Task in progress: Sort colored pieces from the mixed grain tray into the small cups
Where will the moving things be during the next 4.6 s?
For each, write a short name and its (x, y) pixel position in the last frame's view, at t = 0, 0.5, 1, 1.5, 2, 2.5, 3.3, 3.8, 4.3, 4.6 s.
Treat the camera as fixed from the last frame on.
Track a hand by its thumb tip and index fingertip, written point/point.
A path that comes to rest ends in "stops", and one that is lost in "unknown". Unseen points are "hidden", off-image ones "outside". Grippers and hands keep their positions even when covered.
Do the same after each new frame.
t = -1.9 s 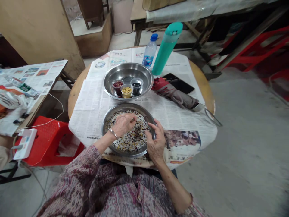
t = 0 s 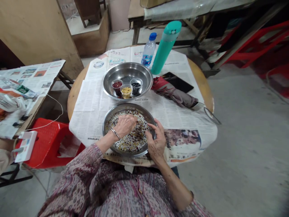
left hand: (135, 122)/(136, 124) (130, 116)/(131, 118) (138, 121)/(138, 121) (130, 115)/(130, 117) (124, 132)/(126, 131) (125, 133)/(126, 131) (126, 134)/(127, 134) (127, 133)/(127, 135) (120, 123)/(123, 122) (117, 123)/(120, 122)

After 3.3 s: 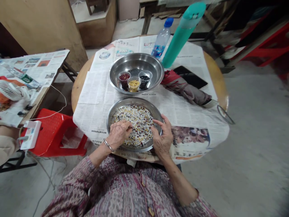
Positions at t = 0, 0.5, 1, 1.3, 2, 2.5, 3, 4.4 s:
small bunch of red beans: hidden hidden (126, 123) (124, 122) (125, 117) (123, 112) hidden hidden
left hand: (131, 129)/(131, 128) (132, 127)/(132, 129) (125, 116)/(129, 116) (122, 117)/(126, 116) (120, 111)/(125, 107) (123, 106)/(125, 98) (113, 59)/(123, 59) (125, 105)/(125, 103)

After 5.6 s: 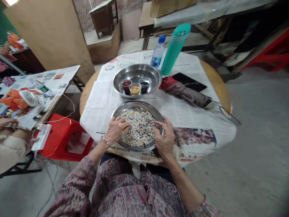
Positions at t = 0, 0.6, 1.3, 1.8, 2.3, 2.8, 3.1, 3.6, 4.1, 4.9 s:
left hand: (130, 127)/(130, 127) (116, 119)/(118, 118) (125, 117)/(125, 116) (126, 117)/(126, 117) (122, 117)/(123, 119) (121, 117)/(124, 116) (123, 117)/(125, 116) (123, 118)/(124, 118) (121, 116)/(125, 115) (121, 117)/(123, 118)

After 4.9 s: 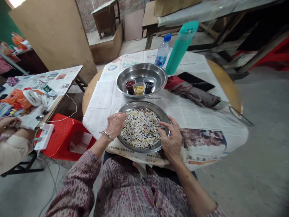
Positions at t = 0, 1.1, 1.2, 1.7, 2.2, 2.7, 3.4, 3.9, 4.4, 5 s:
left hand: (125, 117)/(127, 118) (125, 121)/(126, 121) (126, 122)/(126, 123) (127, 118)/(128, 120) (127, 120)/(128, 120) (124, 118)/(125, 118) (126, 125)/(127, 126) (125, 119)/(125, 120) stops

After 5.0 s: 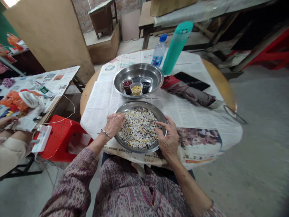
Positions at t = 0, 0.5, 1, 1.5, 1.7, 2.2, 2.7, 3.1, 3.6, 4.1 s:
left hand: (124, 119)/(125, 120) (138, 123)/(140, 125) (142, 126)/(144, 123) (142, 124)/(143, 124) (139, 118)/(141, 121) (143, 125)/(142, 123) (143, 120)/(143, 123) (141, 127)/(143, 128) (143, 130)/(144, 128) (138, 122)/(142, 124)

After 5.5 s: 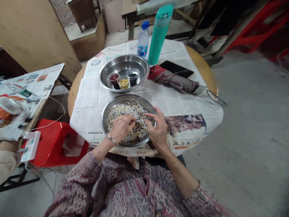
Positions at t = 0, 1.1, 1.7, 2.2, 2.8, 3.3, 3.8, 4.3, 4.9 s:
left hand: (133, 122)/(135, 122) (132, 127)/(133, 128) (136, 134)/(137, 135) (137, 138)/(139, 139) (130, 125)/(130, 127) (128, 121)/(129, 127) (136, 128)/(138, 127) stops

